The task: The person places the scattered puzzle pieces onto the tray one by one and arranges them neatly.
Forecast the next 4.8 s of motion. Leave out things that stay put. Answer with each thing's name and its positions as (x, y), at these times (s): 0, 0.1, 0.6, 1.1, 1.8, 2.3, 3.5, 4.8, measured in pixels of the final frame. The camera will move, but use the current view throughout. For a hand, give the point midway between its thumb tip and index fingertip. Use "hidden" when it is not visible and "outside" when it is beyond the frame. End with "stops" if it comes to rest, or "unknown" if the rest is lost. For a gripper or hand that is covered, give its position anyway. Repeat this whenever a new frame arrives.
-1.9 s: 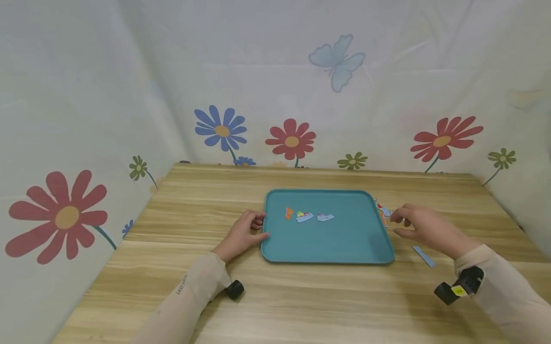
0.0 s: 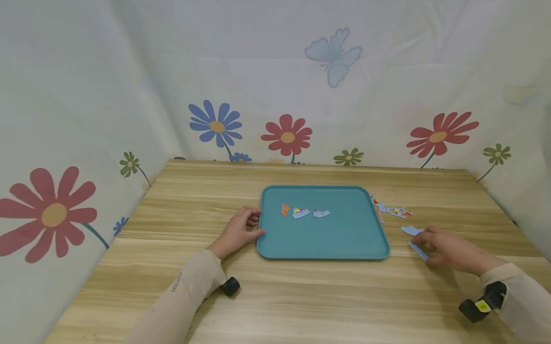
narrow light blue puzzle piece: (418, 251) (419, 251) (422, 250) (422, 249) (415, 238) (399, 224) (352, 207) (336, 213)
right hand: (408, 252) (408, 252) (410, 250) (412, 250) (404, 239) (390, 226) (347, 209) (329, 211)

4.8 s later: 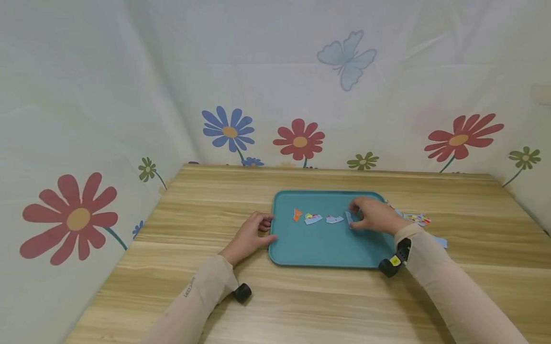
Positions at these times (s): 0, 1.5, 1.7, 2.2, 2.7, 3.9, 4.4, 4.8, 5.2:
right hand: (342, 217) (369, 204) (376, 204) (388, 209) (392, 217) (384, 220) (387, 222) (388, 222) (391, 224)

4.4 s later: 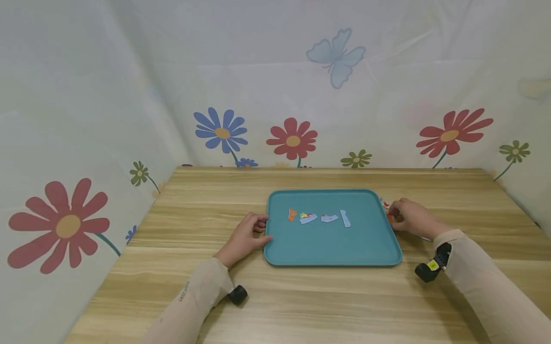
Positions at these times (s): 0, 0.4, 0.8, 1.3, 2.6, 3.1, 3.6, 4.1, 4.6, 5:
orange puzzle piece: (392, 219) (392, 219) (393, 220) (395, 220) (386, 209) (372, 212) (359, 216) (354, 219) stops
right hand: (381, 219) (382, 219) (385, 221) (388, 222) (378, 211) (365, 211) (354, 214) (347, 217) stops

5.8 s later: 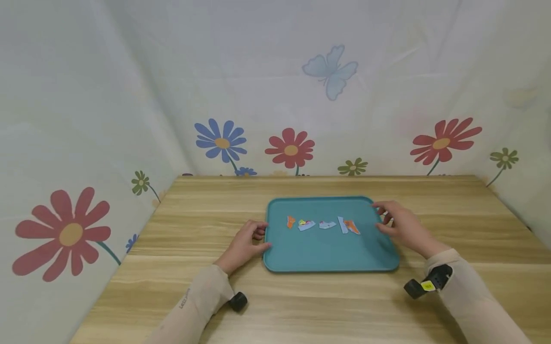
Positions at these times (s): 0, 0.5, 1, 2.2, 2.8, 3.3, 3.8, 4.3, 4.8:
wide curved light blue puzzle piece: (423, 239) (423, 239) (423, 239) (422, 239) (424, 239) (423, 238) (424, 234) (412, 225) (392, 225)
right hand: (366, 214) (386, 215) (405, 222) (411, 238) (412, 239) (412, 239) (413, 234) (402, 227) (385, 226)

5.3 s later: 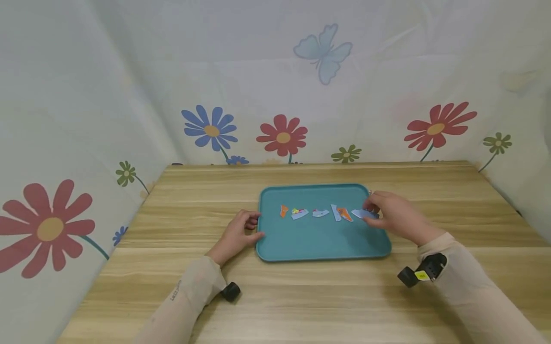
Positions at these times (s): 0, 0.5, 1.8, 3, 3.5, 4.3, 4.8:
wide curved light blue puzzle piece: (363, 214) (345, 220) (314, 236) stops
right hand: (357, 216) (339, 220) (307, 235) (312, 228) (327, 214) (359, 201) (374, 202)

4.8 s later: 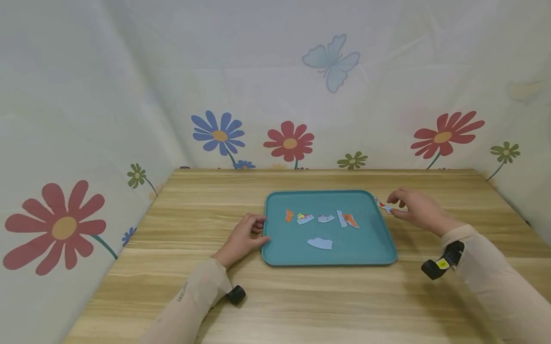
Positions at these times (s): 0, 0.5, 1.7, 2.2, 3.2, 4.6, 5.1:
multicolored patterned puzzle piece: (404, 210) (407, 211) (405, 215) (404, 216) (408, 215) (383, 219) (362, 231)
right hand: (381, 208) (390, 211) (398, 215) (398, 216) (401, 216) (377, 222) (358, 232)

